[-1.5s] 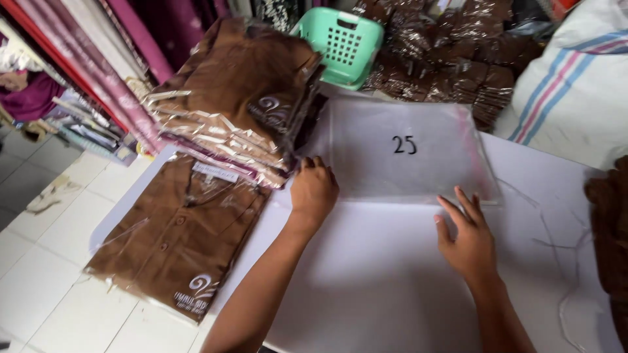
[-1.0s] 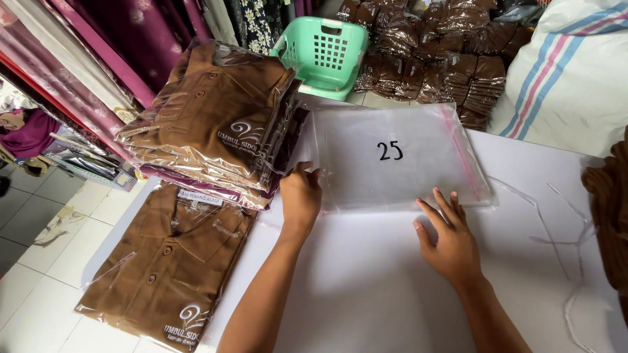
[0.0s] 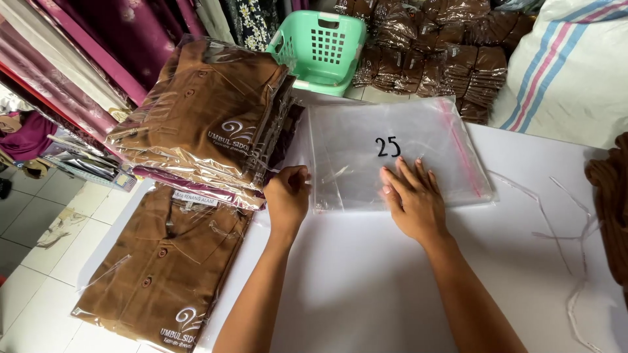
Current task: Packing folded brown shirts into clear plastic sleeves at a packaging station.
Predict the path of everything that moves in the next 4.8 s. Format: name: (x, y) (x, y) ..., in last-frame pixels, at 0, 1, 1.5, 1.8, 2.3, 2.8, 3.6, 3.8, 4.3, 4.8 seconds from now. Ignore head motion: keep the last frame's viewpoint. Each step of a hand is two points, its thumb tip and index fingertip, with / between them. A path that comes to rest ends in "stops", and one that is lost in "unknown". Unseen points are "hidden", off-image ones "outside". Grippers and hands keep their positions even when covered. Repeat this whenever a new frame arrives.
single clear plastic sleeve: hidden hidden hidden hidden (356, 163) (489, 106) (391, 171) (389, 174) (397, 175) (408, 174)
pack of clear sleeves marked 25: (392, 154) (392, 154) (392, 154) (392, 154) (396, 155) (412, 172) (391, 151) (387, 153) stops
left hand: (305, 174)/(305, 172) (307, 179)/(295, 167) (296, 168)/(291, 173) (299, 173)/(287, 164) (271, 145)/(272, 132) (483, 70)/(478, 52) (312, 159)/(314, 145) (318, 156)/(308, 143) (314, 143)/(312, 141) (335, 143)/(333, 132)
right hand: (387, 189)/(383, 171) (387, 188)/(384, 170) (388, 189)/(384, 170) (388, 189)/(384, 171) (389, 188)/(385, 171) (402, 180)/(401, 166) (450, 183)/(479, 154) (452, 188)/(483, 171) (487, 165)/(491, 155) (517, 155)/(518, 154)

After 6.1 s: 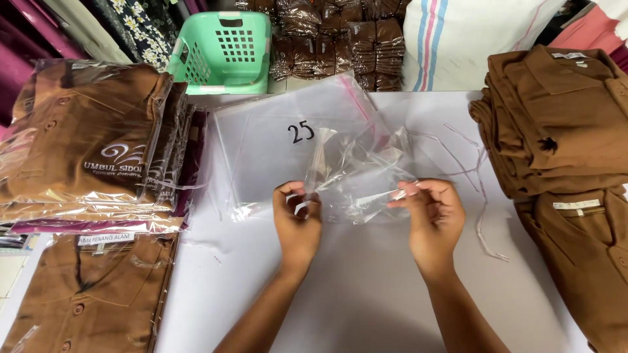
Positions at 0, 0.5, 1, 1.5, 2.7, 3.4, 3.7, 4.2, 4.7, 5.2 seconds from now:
single clear plastic sleeve: (355, 176) (335, 172) (319, 171) (346, 169) (317, 156) (313, 138) (313, 146) (307, 142) (310, 146) (306, 154)
left hand: (315, 198)/(302, 187) (299, 188)/(294, 200) (305, 192)/(279, 207) (325, 201)/(323, 180) (333, 195)/(310, 162) (342, 158)/(287, 122) (299, 121)/(265, 102) (294, 103)/(287, 103) (336, 99)/(259, 70) (341, 100)/(257, 70)
right hand: (410, 190)/(415, 190) (362, 216)/(376, 192) (375, 200)/(371, 196) (354, 215)/(342, 215) (349, 216)/(357, 193) (344, 215)/(366, 189) (347, 218)/(347, 205) (340, 223)/(339, 211) (346, 221)/(343, 208) (356, 215)/(362, 202)

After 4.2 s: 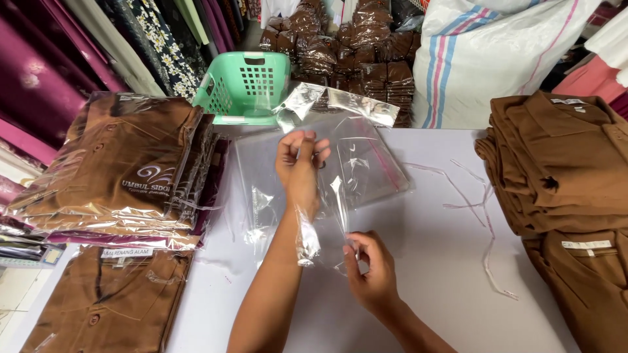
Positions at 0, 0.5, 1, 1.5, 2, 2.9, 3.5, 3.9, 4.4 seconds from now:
single clear plastic sleeve: (319, 172) (322, 175) (318, 182) (329, 177) (335, 185) (295, 197) stops
folded brown polo shirt: (589, 292) (589, 292) (589, 292) (589, 292) (589, 292) (589, 292) (620, 317) (615, 328) outside
left hand: (309, 136)/(303, 136) (348, 134)/(281, 107) (352, 135)/(279, 107) (338, 132)/(353, 121) (355, 210)/(347, 187) (474, 326)/(470, 309) outside/(548, 294) (621, 299)/(538, 264) outside/(562, 282)
right hand: (348, 249)/(347, 237) (353, 248)/(352, 235) (364, 243)/(370, 230) (366, 240)/(373, 226) (380, 232)/(389, 217) (458, 275)/(468, 239) outside outside outside

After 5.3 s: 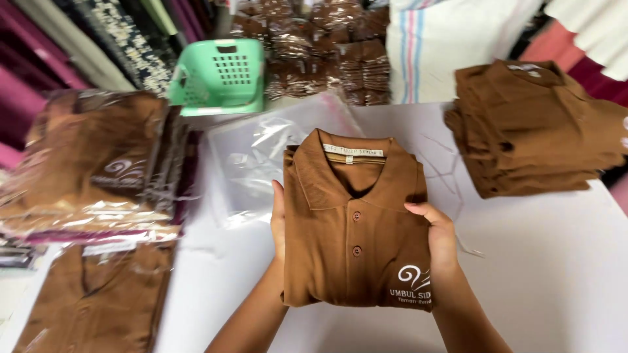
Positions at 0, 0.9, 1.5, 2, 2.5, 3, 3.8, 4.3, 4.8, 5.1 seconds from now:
single clear plastic sleeve: (265, 167) (265, 167) (265, 167) (265, 167) (291, 175) (263, 169) (260, 196) (275, 179) (292, 150) (294, 151)
folded brown polo shirt: (355, 226) (318, 223) (343, 218) (342, 212) (424, 177) (435, 179) (423, 184) (413, 186) (413, 191) (406, 197)
left hand: (280, 183)/(324, 169) (259, 195)/(288, 155) (321, 196)/(332, 169) (354, 175)/(316, 146) (355, 236)/(338, 202) (286, 182)/(279, 189) (235, 243)/(205, 249) (235, 213)/(234, 208) (265, 198)/(278, 178) (288, 188)/(274, 200)
right hand: (407, 210)/(400, 206) (273, 185)/(309, 140) (328, 215)/(342, 163) (319, 227)/(342, 166) (409, 173)/(437, 122) (423, 173)/(445, 135) (410, 180)/(430, 141) (400, 184)/(419, 144) (398, 186)/(415, 148) (392, 193)/(407, 156)

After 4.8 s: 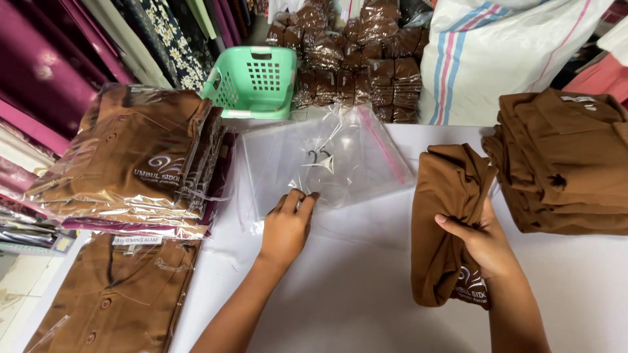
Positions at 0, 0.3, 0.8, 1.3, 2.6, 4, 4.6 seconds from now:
single clear plastic sleeve: (324, 167) (324, 168) (320, 162) (324, 162) (348, 177) (375, 204) (372, 226)
folded brown polo shirt: (451, 224) (442, 228) (395, 260) (388, 262) (362, 268) (366, 239) (375, 230)
left hand: (298, 214)/(314, 195) (322, 206)/(306, 216) (336, 202)/(337, 202) (351, 197)/(350, 191) (319, 240)/(346, 240) (363, 300)/(369, 249) (353, 301)/(366, 285)
right hand: (439, 218)/(459, 180) (431, 224)/(449, 187) (406, 269)/(381, 235) (395, 267)/(371, 231) (353, 248)/(363, 221) (362, 236)/(372, 193) (368, 216)/(391, 186)

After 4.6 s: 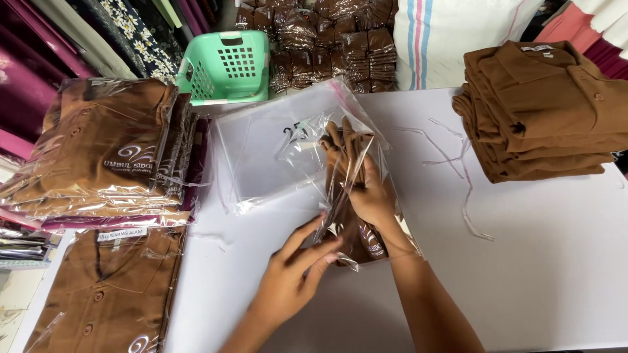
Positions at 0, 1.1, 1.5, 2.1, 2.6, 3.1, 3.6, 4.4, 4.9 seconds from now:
single clear plastic sleeve: (348, 191) (348, 202) (353, 219) (359, 217) (383, 196) (385, 203) (383, 209) (372, 216) (362, 220)
folded brown polo shirt: (353, 196) (355, 201) (355, 223) (351, 222) (378, 202) (379, 199) (379, 200) (366, 213) (358, 217)
left hand: (330, 258)/(340, 242) (264, 157)/(260, 148) (339, 134)/(328, 144) (395, 115)/(391, 103) (328, 252)/(329, 226) (332, 286)/(323, 258) (323, 281)/(327, 277) (341, 289)/(320, 261) (331, 293)/(339, 277)
right hand: (345, 184)/(365, 152) (353, 190)/(361, 158) (357, 224)/(346, 180) (350, 212)/(360, 185) (374, 188)/(400, 165) (376, 182)/(404, 160) (374, 189)/(410, 172) (354, 193)/(379, 163) (379, 219)/(359, 166)

